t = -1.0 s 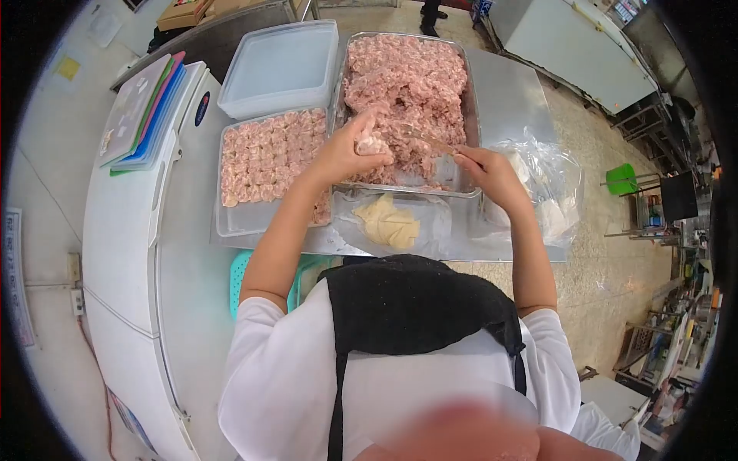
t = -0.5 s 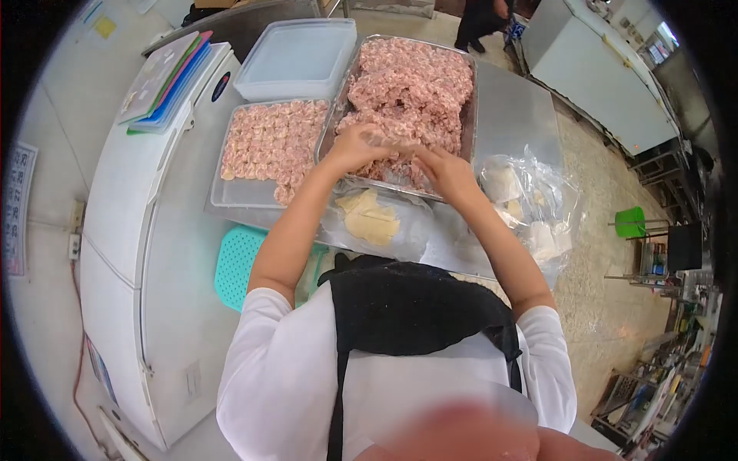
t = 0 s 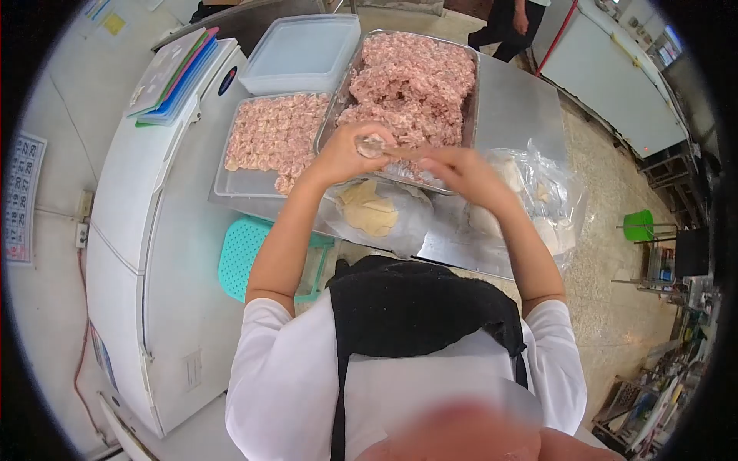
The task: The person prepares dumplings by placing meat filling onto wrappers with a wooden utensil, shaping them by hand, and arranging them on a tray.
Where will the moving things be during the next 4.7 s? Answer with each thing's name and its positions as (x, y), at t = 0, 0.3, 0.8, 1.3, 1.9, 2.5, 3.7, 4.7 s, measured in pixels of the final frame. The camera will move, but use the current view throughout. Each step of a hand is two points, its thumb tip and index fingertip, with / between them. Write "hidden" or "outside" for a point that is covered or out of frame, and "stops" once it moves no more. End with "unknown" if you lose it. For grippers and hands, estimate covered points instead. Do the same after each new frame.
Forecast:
wooden spatula: (398, 152) (363, 155) (294, 167) (379, 196) (417, 174) (441, 158) (394, 161) (410, 172)
meat-filled dumpling: (370, 145) (344, 148) (253, 166) (270, 173) (284, 184) stops
pale yellow dumpling wrapper: hidden hidden hidden hidden hidden hidden (351, 179) (332, 140)
left hand: (386, 162)/(385, 132) (358, 164)/(354, 140) (255, 184)/(254, 160) (268, 180)/(257, 152) (272, 185)/(266, 153) (258, 186)/(241, 163) (345, 171)/(355, 166) (333, 129)/(339, 129)
right hand: (427, 164)/(420, 156) (401, 165)/(402, 150) (304, 183)/(310, 166) (384, 220)/(386, 212) (425, 189)/(426, 177) (464, 158)/(465, 159) (407, 159)/(413, 168) (432, 181)/(443, 184)

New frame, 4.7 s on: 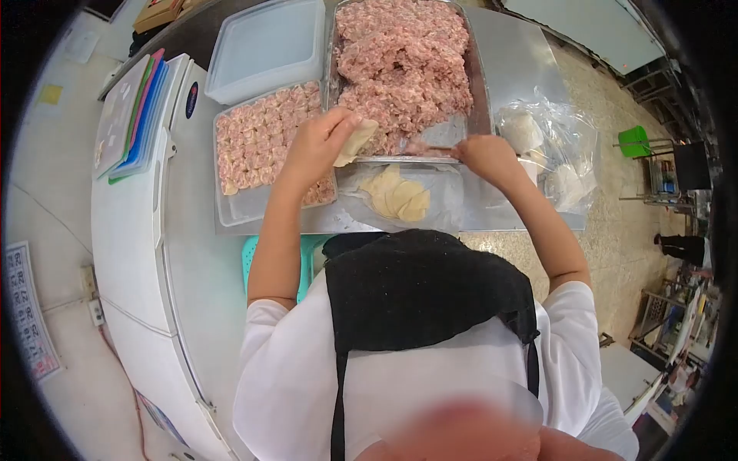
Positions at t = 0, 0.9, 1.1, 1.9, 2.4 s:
wooden spatula: (436, 149) (412, 113) (474, 135) (411, 125) (467, 123)
pale yellow dumpling wrapper: (356, 139) (372, 113) (341, 116) (374, 116) (428, 118)
left hand: (356, 127)/(359, 123) (331, 96)/(362, 89) (301, 107)/(333, 95) (333, 85)/(373, 83) (437, 135)/(444, 89)
right hand: (462, 154)/(472, 154) (431, 130)/(428, 118) (486, 139)/(502, 138) (443, 140)/(439, 125) (500, 135)/(490, 134)

